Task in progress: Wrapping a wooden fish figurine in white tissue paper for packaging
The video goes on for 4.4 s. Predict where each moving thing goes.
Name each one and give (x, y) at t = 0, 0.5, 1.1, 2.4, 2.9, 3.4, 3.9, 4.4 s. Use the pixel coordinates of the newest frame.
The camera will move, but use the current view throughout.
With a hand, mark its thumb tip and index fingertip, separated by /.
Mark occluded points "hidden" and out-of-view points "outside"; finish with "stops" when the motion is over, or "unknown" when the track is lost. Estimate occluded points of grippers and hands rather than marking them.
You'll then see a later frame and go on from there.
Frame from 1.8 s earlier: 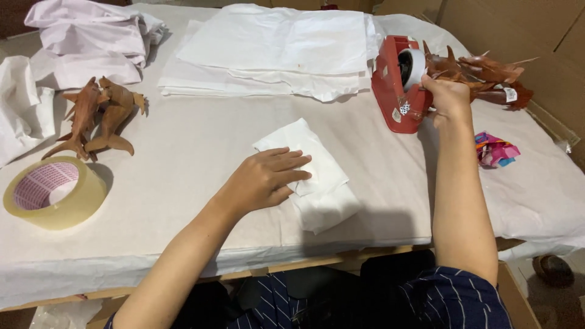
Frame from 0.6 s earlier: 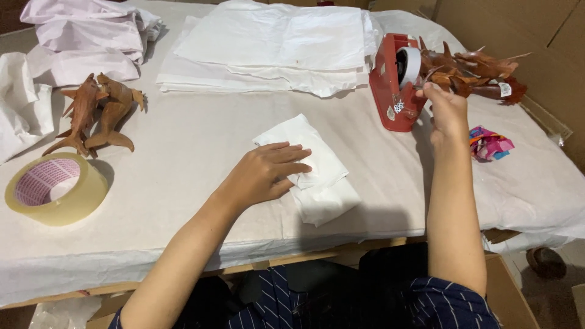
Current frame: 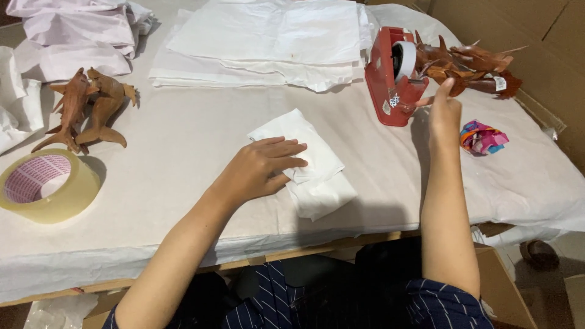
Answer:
right hand: (451, 81)/(416, 103) (434, 69)/(405, 91) (422, 74)/(409, 84) (418, 82)/(406, 90) (416, 82)/(407, 88) (402, 98)/(388, 100) (352, 100)/(344, 99) (337, 120)/(369, 69)

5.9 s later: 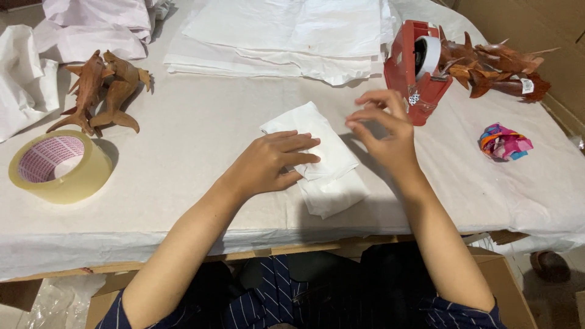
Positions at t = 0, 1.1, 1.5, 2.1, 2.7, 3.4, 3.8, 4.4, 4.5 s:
left hand: (311, 171)/(316, 160) (316, 178)/(329, 174) (321, 180)/(326, 174) (320, 181)/(321, 175) (323, 184)/(322, 175) (324, 183)/(323, 175) (323, 184)/(323, 175) (324, 183)/(325, 174) (325, 183)/(329, 171)
right hand: (345, 121)/(349, 120) (343, 175)/(343, 169) (350, 179)/(343, 176) (377, 213)/(374, 214) (342, 164)/(345, 163) (335, 178)/(335, 170) (336, 175)/(333, 171) (337, 180)/(332, 175) (337, 182)/(331, 176)

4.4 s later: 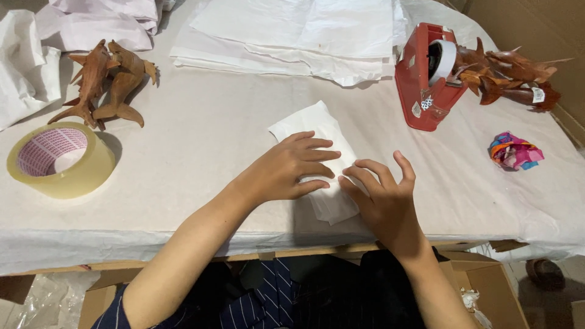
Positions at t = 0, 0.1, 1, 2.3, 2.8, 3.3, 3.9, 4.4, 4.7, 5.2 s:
folded white tissue parcel: (322, 162) (322, 162) (322, 162) (336, 154) (170, 154) outside outside outside stops
left hand: (333, 188)/(335, 178) (334, 188)/(339, 176) (332, 189)/(335, 180) (297, 138)/(302, 131) (90, 149)/(91, 135) outside outside (23, 123)/(2, 109) (203, 91)/(200, 79) (263, 83)/(255, 73)
right hand: (345, 185)/(340, 179) (345, 187)/(340, 181) (350, 196)/(339, 184) (386, 185)/(366, 172) (394, 188)/(369, 163) (387, 182)/(366, 160) (391, 190)/(366, 170) (346, 199)/(330, 186) (325, 91)/(329, 84) (316, 58)/(315, 36)

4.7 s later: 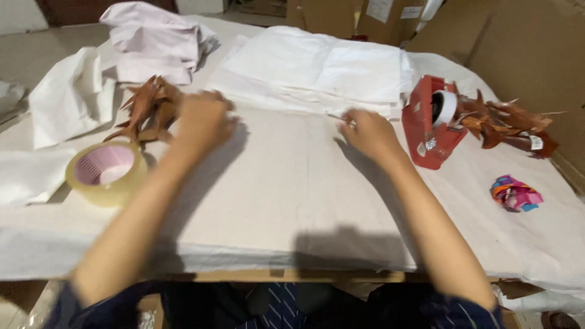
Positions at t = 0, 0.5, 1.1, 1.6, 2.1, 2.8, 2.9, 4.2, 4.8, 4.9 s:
white tissue paper sheet: (320, 67) (320, 67) (317, 56) (317, 54) (294, 52) (299, 143) (305, 161) stops
wooden hammerhead shark figurine: (143, 106) (143, 106) (143, 106) (143, 106) (143, 106) (143, 106) (143, 106) (207, 50) (332, 116) (333, 119)
left hand: (234, 120)/(232, 111) (284, 116)/(278, 107) (286, 121)/(282, 113) (282, 123)/(281, 116) (261, 96)/(255, 96) (154, 77)/(174, 91) (183, 85)/(179, 89) (200, 82)/(200, 74) (302, 130)/(301, 119) (303, 131)/(302, 121)
right hand: (340, 126)/(343, 121) (333, 98)/(332, 79) (323, 98)/(325, 89) (324, 82)/(325, 80) (348, 126)/(345, 119) (349, 217)/(345, 183) (352, 214)/(347, 185) (357, 205)/(356, 179) (318, 126)/(328, 114) (321, 124)/(332, 113)

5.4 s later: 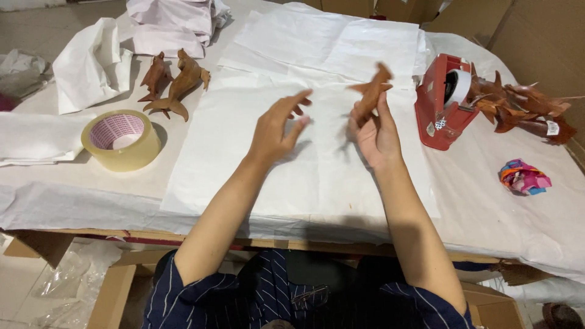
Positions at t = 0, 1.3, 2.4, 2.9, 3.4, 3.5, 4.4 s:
wooden hammerhead shark figurine: (370, 95) (319, 125) (314, 127) (316, 129) (320, 125) stops
left hand: (309, 119)/(310, 91) (303, 135)/(299, 122) (285, 104)/(289, 112) (293, 108)/(293, 120) (262, 166)/(263, 158) (252, 221)/(257, 181) (227, 222)/(239, 176)
right hand: (382, 93)/(368, 100) (350, 126)/(368, 114) (382, 104)/(378, 99) (361, 114)/(362, 113) (360, 200)/(358, 179) (378, 226)/(376, 193) (372, 188)/(376, 162)

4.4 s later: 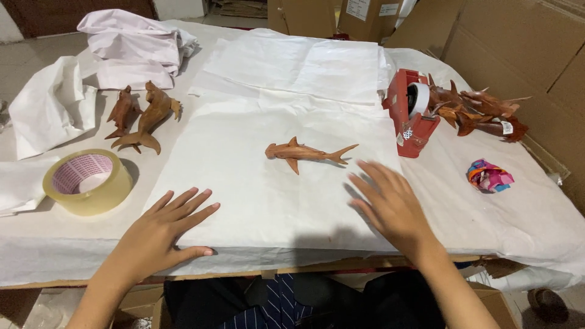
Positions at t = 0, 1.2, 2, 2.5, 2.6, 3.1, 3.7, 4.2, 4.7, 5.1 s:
white tissue paper sheet: (282, 174) (282, 174) (282, 174) (282, 174) (282, 174) (282, 174) (282, 174) (279, 171) (289, 151) (287, 144)
wooden hammerhead shark figurine: (301, 153) (296, 158) (298, 160) (294, 161) (295, 161) (294, 158) (294, 162) (296, 163) hidden hidden
left hand: (211, 253)/(219, 204) (212, 251)/(219, 203) (213, 251)/(220, 203) (212, 247)/(219, 203) (212, 247)/(219, 203) (212, 247)/(219, 203) (202, 248)/(217, 205) (177, 235)/(192, 216) (178, 158)/(180, 151) (194, 130)/(194, 131)
right hand: (351, 203)/(351, 177) (314, 167)/(307, 148) (329, 168)/(316, 158) (328, 183)/(322, 169) (322, 172)/(313, 161) (329, 168)/(308, 160) (319, 170)/(310, 159) (381, 253)/(372, 212) (405, 155)/(404, 149) (386, 130)/(390, 141)

